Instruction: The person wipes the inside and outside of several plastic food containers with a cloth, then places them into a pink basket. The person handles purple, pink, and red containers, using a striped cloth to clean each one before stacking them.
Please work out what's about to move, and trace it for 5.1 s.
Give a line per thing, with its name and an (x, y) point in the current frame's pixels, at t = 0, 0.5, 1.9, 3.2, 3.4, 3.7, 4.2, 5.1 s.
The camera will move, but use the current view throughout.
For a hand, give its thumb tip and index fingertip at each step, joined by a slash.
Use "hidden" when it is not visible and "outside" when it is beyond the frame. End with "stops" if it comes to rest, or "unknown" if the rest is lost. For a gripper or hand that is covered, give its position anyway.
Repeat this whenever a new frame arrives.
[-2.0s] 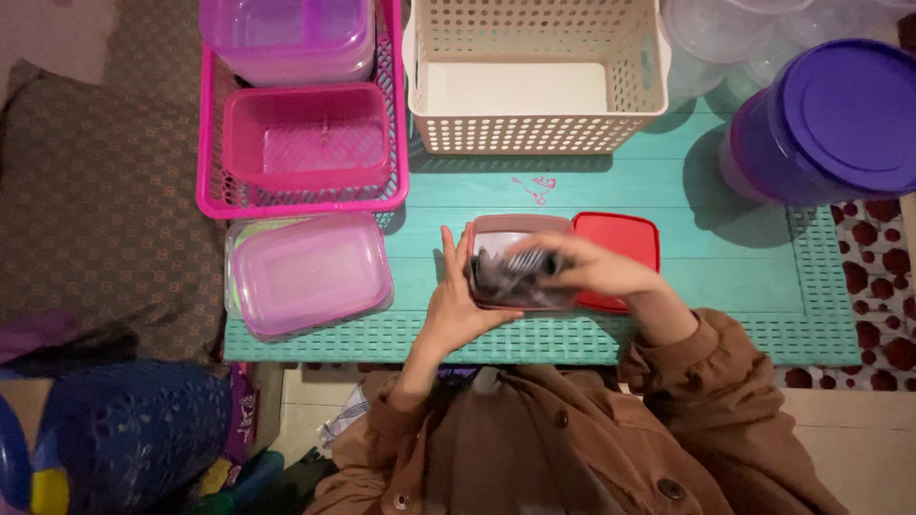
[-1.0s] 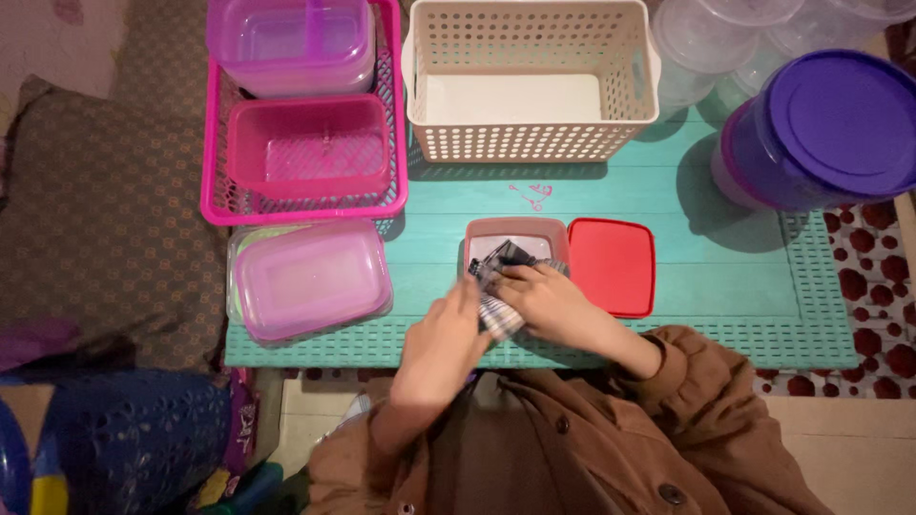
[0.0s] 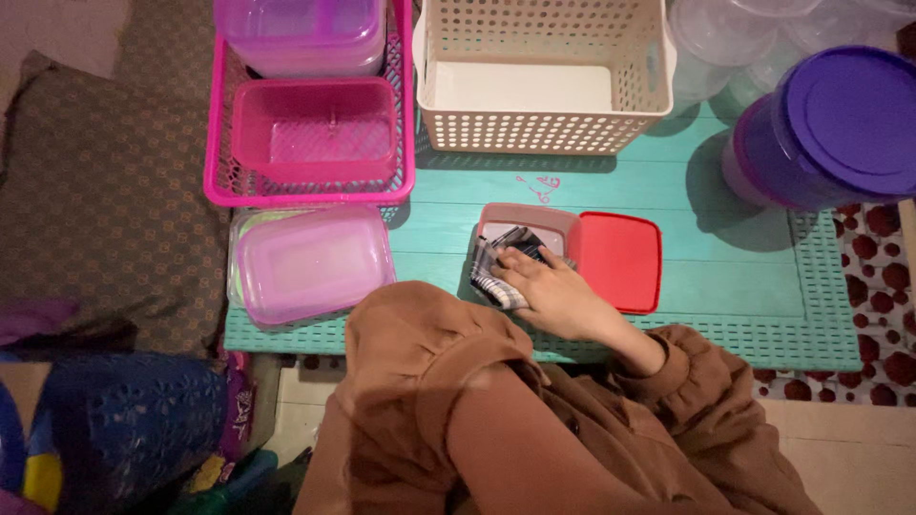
striped cloth: (507, 266) (506, 264) (507, 285) (512, 293) (509, 292) (493, 298) (542, 238) (545, 244)
translucent red square container: (527, 249) (527, 249) (524, 252) (500, 262) (504, 261) (502, 257) (503, 264) (510, 270)
left hand: (506, 265)/(496, 253) (516, 279)/(510, 268) (484, 297)/(453, 250) (448, 255)/(476, 247) (451, 257)/(478, 250) (448, 254)/(470, 255) (451, 254)/(478, 245) (456, 256)/(477, 246)
right hand: (519, 310)/(496, 267) (518, 309)/(497, 264) (522, 302)/(513, 287) (537, 318)/(518, 286) (528, 321)/(510, 287) (501, 340)/(480, 299) (541, 283)/(549, 238) (571, 266)/(571, 243)

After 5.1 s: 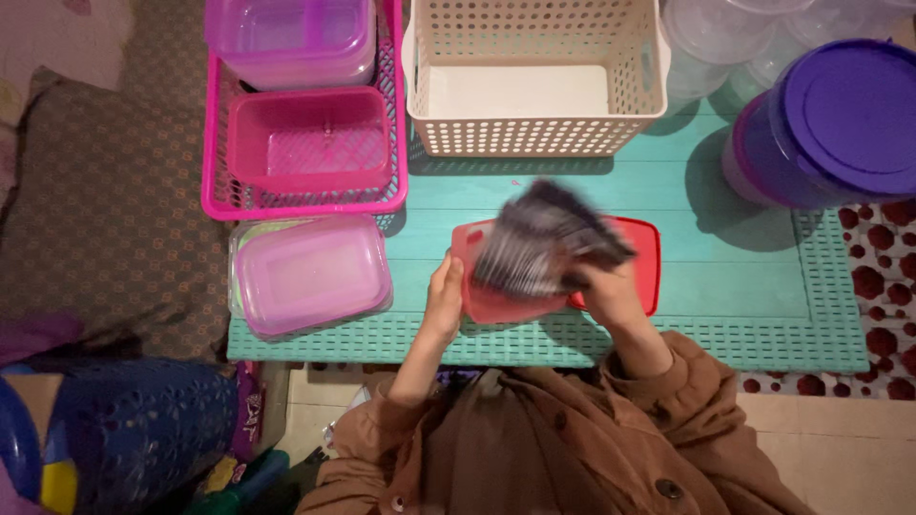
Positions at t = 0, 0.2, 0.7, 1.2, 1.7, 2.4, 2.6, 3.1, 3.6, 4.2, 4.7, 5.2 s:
striped cloth: (541, 243) (569, 235) (493, 274) (486, 288) (505, 265) (486, 286) (498, 287) (534, 266) (506, 284) (512, 277) (511, 314) (551, 304)
left hand: (453, 260)/(474, 248) (454, 257)/(473, 238) (450, 254)/(466, 234) (444, 248)/(461, 229) (446, 248)/(458, 231) (450, 249)/(464, 232) (459, 244)/(457, 219) (470, 258)/(460, 219) (464, 258)/(461, 222) (469, 259)/(465, 222) stops
right hand: (568, 263)/(566, 241) (587, 260)/(601, 215) (509, 308)/(473, 266) (521, 323)/(482, 294) (520, 282)/(511, 274) (500, 320)/(471, 285) (509, 317)/(494, 293) (558, 249)/(535, 233) (524, 310)/(484, 278) (520, 294)/(501, 279) (546, 332)/(501, 310) (581, 338)/(547, 319)

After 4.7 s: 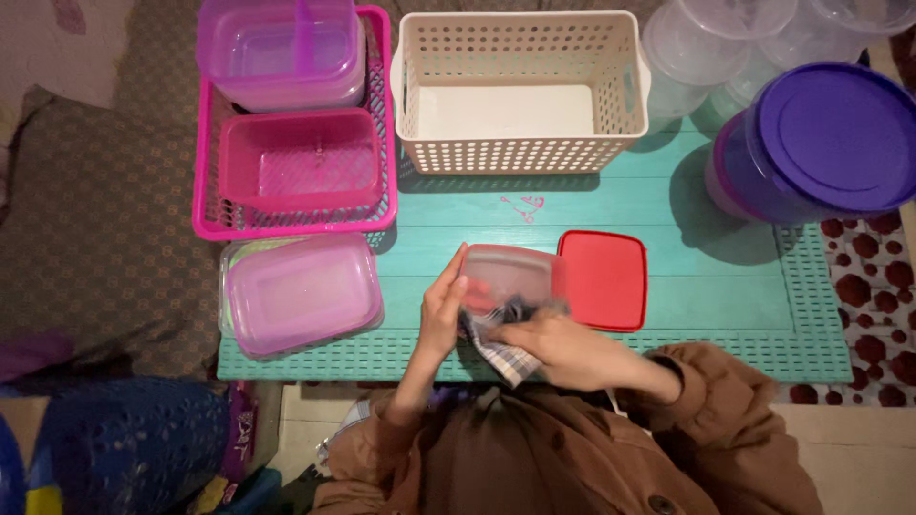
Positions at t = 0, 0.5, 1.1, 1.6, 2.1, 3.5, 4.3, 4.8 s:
striped cloth: (505, 338) (545, 327) (536, 332) (507, 328) (510, 338) (526, 303) (512, 319) (519, 321)
translucent red square container: (511, 293) (509, 297) (507, 282) (494, 288) (498, 287) (509, 286) (489, 284) (496, 285)
left hand: (463, 279)/(463, 245) (462, 280)/(462, 249) (457, 277)/(465, 255) (436, 298)/(487, 259) (444, 293)/(494, 256) (466, 306)/(501, 279) (438, 285)/(480, 274) (444, 287)/(488, 269)
right hand: (540, 357)/(496, 334) (575, 362)/(541, 343) (542, 353)/(522, 336) (518, 343)/(496, 322) (512, 374)/(487, 358) (493, 307)/(487, 280) (522, 336)/(500, 317) (531, 346)/(507, 322)

